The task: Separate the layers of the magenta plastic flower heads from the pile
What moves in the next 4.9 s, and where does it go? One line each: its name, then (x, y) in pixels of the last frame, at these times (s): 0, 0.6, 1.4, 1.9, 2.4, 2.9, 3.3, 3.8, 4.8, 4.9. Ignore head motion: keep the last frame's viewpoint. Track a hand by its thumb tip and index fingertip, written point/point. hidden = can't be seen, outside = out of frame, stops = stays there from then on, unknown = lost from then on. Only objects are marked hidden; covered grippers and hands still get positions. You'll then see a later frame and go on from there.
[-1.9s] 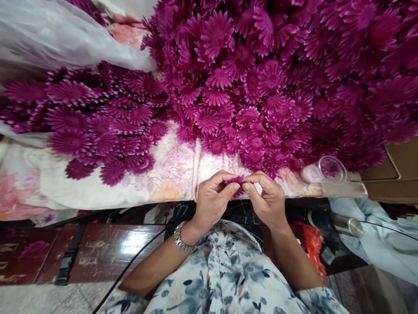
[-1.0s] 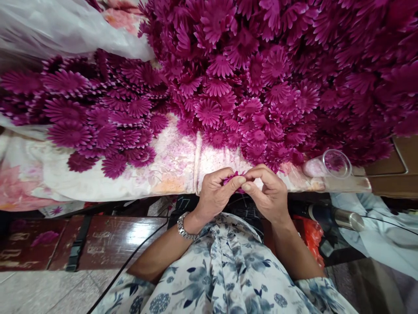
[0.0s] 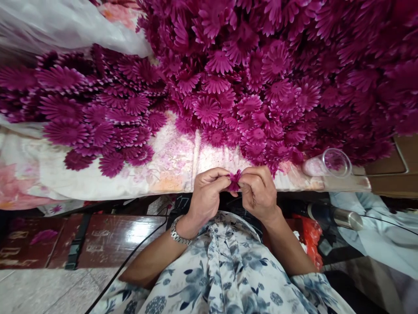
magenta plastic flower head: (234, 181) (237, 180) (239, 176) (237, 179) (237, 182) (227, 166) (242, 169) (240, 174) (232, 177) (232, 177)
magenta plastic petal layer: hidden hidden hidden hidden (239, 182) (291, 152) hidden hidden hidden hidden
left hand: (234, 179)/(235, 179) (238, 183)/(236, 183) (238, 181)/(242, 184) (237, 179)/(235, 181) (233, 181)/(232, 182) (225, 165)/(217, 165) (242, 170)/(234, 169) (245, 182)/(241, 176) (234, 178)/(232, 185) (234, 177)/(232, 183)
right hand: (242, 181)/(238, 183) (243, 180)/(240, 179) (243, 180)/(242, 182) (242, 181)/(240, 184) (244, 183)/(241, 187) (287, 152)/(284, 150) (250, 171)/(250, 158) (245, 175)/(247, 179) (242, 182)/(243, 184) (245, 181)/(244, 185)

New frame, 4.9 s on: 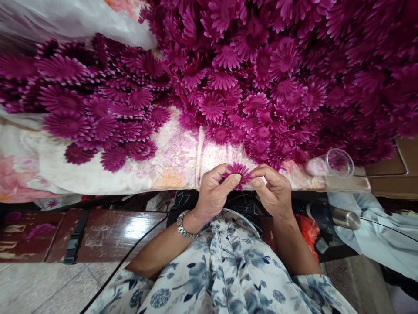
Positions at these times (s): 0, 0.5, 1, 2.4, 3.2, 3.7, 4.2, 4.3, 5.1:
magenta plastic flower head: (238, 174) (239, 180) (241, 186) (229, 177) hidden hidden hidden hidden hidden
magenta plastic petal layer: hidden hidden (244, 188) (258, 178) hidden hidden hidden hidden hidden
left hand: (240, 174)/(238, 181) (242, 174)/(236, 185) (249, 178)/(235, 196) (225, 170)/(223, 174) (183, 148)/(189, 145) (239, 170)/(242, 170) (201, 161)/(207, 163) (180, 165)/(187, 167) (137, 161)/(148, 161)
right hand: (250, 179)/(249, 182) (255, 175)/(251, 181) (249, 183)/(248, 178) (268, 175)/(265, 180) (275, 145)/(272, 139) (246, 172)/(246, 161) (286, 110)/(287, 106) (271, 109)/(277, 109) (261, 147)/(258, 141)

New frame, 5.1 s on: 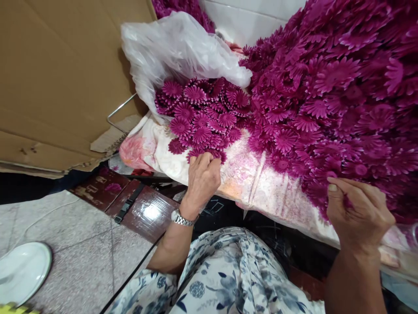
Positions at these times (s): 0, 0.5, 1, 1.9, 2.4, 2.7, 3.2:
magenta plastic flower head: hidden hidden (172, 144) (291, 184) (267, 171) (264, 170) (278, 180)
left hand: (217, 164)/(221, 166) (197, 144)/(199, 148) (183, 141)/(187, 143) (275, 172)/(274, 167) (229, 158)/(230, 156) (239, 162)/(241, 162) (273, 159)/(282, 170)
right hand: (329, 187)/(327, 181) (322, 193)/(320, 188) (318, 195)/(316, 191) (298, 193)/(297, 193) (274, 170)/(274, 157) (269, 169)/(268, 157) (276, 195)/(269, 188)

